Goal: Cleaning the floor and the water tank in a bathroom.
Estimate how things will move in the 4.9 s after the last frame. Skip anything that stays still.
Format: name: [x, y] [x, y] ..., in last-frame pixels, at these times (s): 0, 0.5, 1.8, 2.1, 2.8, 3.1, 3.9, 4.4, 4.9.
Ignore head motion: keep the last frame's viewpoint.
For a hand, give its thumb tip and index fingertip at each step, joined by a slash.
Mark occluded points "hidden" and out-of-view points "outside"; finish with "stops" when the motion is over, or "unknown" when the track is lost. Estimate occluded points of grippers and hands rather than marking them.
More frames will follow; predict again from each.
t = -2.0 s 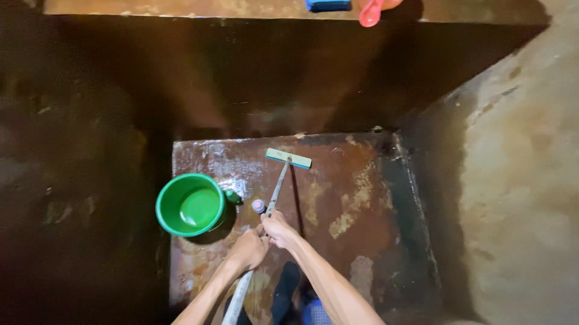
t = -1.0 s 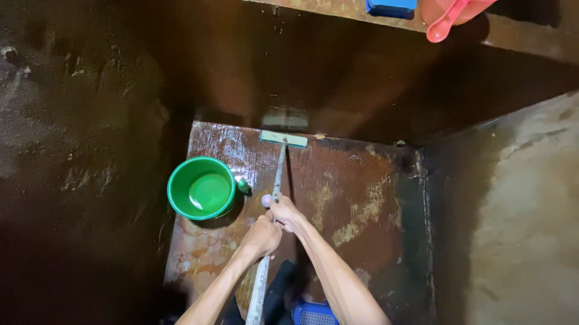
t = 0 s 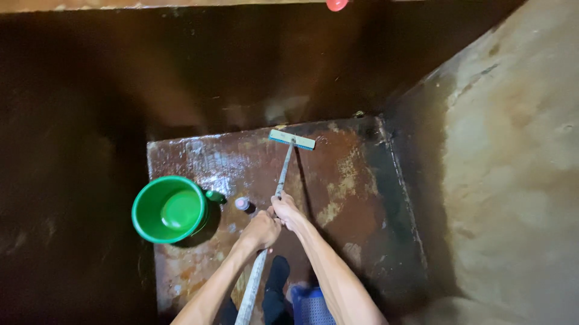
long-handled floor scrub brush: [282, 180] [295, 179] [330, 187] [350, 181] [353, 181] [335, 187] [303, 195] [313, 188] [359, 165]
left hand: [280, 220]/[277, 221] [293, 218]/[290, 214] [321, 228]/[312, 223] [347, 218]/[335, 220] [346, 225]/[339, 206] [325, 230]/[320, 213] [285, 228]/[284, 226] [302, 227]/[298, 218] [357, 201]/[346, 200]
right hand: [273, 197]/[277, 192] [287, 196]/[285, 196] [315, 202]/[315, 205] [338, 196]/[343, 193] [336, 198]/[339, 197] [319, 204]/[321, 203] [286, 206]/[286, 209] [298, 202]/[298, 204] [346, 180]/[346, 181]

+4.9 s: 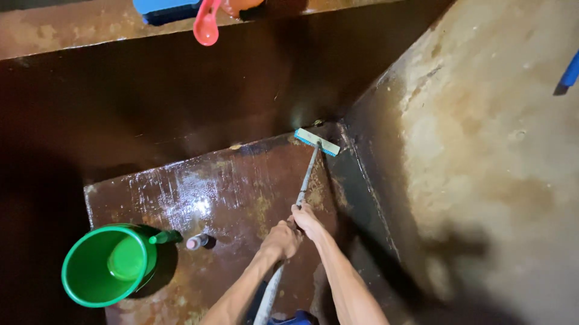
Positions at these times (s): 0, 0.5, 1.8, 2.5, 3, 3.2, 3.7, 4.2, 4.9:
long-handled floor scrub brush: [304, 189] [300, 186] [159, 199] [241, 179] [212, 182] [204, 180] [184, 171] [194, 156] [212, 151]
left hand: [301, 232]/[290, 230] [298, 232]/[290, 213] [146, 251]/[159, 244] [233, 221]/[230, 206] [195, 220]/[204, 217] [181, 213]/[187, 221] [118, 226]/[138, 205] [128, 207]/[149, 185] [153, 201]/[168, 184]
right hand: [294, 205]/[295, 204] [290, 203]/[291, 203] [157, 219]/[160, 224] [239, 199]/[243, 194] [206, 197]/[208, 201] [195, 195]/[197, 200] [172, 183]/[179, 188] [176, 170]/[179, 178] [203, 170]/[206, 174]

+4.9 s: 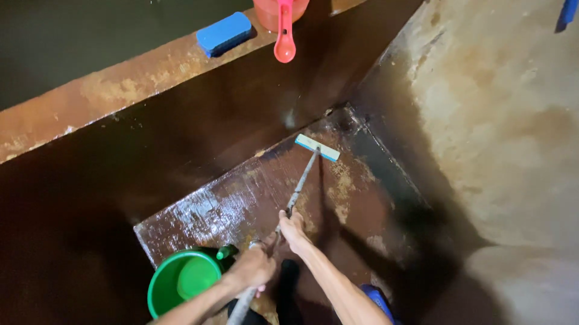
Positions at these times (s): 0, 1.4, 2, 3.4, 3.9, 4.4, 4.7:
long-handled floor scrub brush: [297, 192] [303, 177] [324, 168] [347, 213] [356, 188] [340, 205] [344, 190]
left hand: [274, 258]/[275, 237] [266, 240]/[273, 214] [306, 219]/[305, 201] [345, 273]/[340, 257] [357, 244]/[350, 229] [335, 268]/[327, 249] [345, 239]/[341, 226]
right hand: [281, 211]/[284, 214] [279, 202]/[281, 211] [306, 189]/[308, 197] [338, 236]/[344, 228] [346, 211]/[354, 203] [326, 231]/[329, 229] [332, 211]/[333, 211]

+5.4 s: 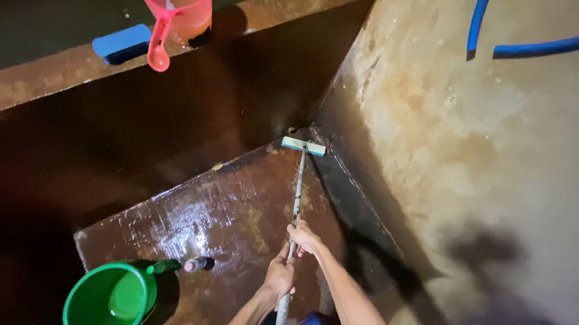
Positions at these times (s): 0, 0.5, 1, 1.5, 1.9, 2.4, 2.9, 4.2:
left hand: [291, 260]/[287, 243] [293, 260]/[290, 245] [310, 248]/[305, 232] [290, 255]/[290, 241] [292, 251]/[289, 240] [300, 237]/[296, 225] [286, 264]/[286, 250] [289, 268]/[295, 255]
right hand: [289, 226]/[296, 218] [288, 230]/[292, 225] [301, 218]/[312, 207] [285, 223]/[288, 224] [288, 225]/[293, 225] [293, 213]/[301, 204] [281, 232]/[285, 232] [285, 236]/[290, 234]

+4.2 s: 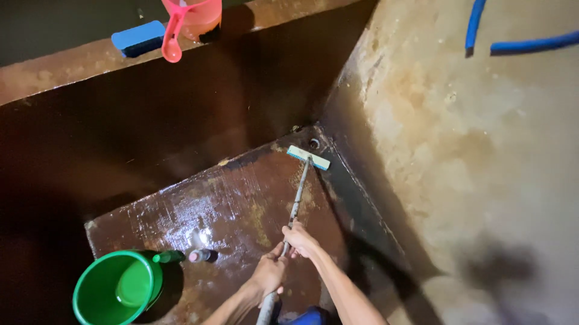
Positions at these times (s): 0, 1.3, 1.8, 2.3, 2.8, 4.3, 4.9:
long-handled floor scrub brush: [297, 202] [306, 190] [268, 218] [263, 223] [264, 213] [218, 216] [219, 208]
left hand: [286, 257]/[293, 245] [299, 243]/[294, 228] [243, 276]/[241, 261] [241, 281]/[247, 265] [244, 264]/[246, 254] [190, 281]/[195, 260] [178, 272]/[183, 252]
right hand: [284, 227]/[290, 225] [296, 214]/[301, 211] [252, 240]/[258, 239] [250, 240]/[255, 242] [249, 235]/[255, 234] [205, 238]/[210, 233] [200, 230]/[210, 229]

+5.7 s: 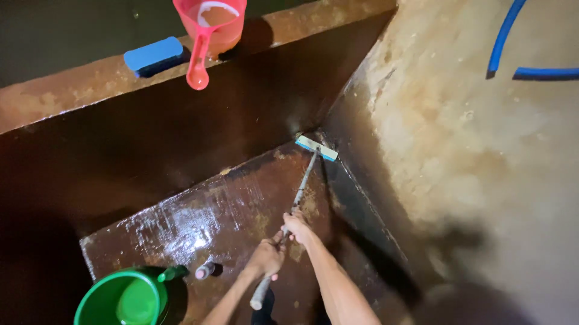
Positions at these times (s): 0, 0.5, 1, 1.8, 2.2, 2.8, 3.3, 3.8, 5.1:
long-handled floor scrub brush: [299, 193] [312, 204] [314, 198] [313, 220] [300, 239] [310, 222] [319, 207] [321, 229] [309, 205]
left hand: [282, 248]/[281, 233] [297, 261]/[296, 242] [299, 258]/[298, 238] [296, 285]/[295, 263] [288, 312]/[288, 292] [304, 301]/[296, 277] [317, 277]/[308, 255] [303, 300]/[301, 277] [292, 269]/[288, 251]
right hand: [285, 213]/[288, 212] [295, 221]/[303, 216] [299, 220]/[303, 218] [297, 239]/[302, 234] [286, 256]/[298, 245] [297, 249]/[304, 242] [306, 233]/[310, 226] [302, 249]/[310, 240] [292, 230]/[304, 218]

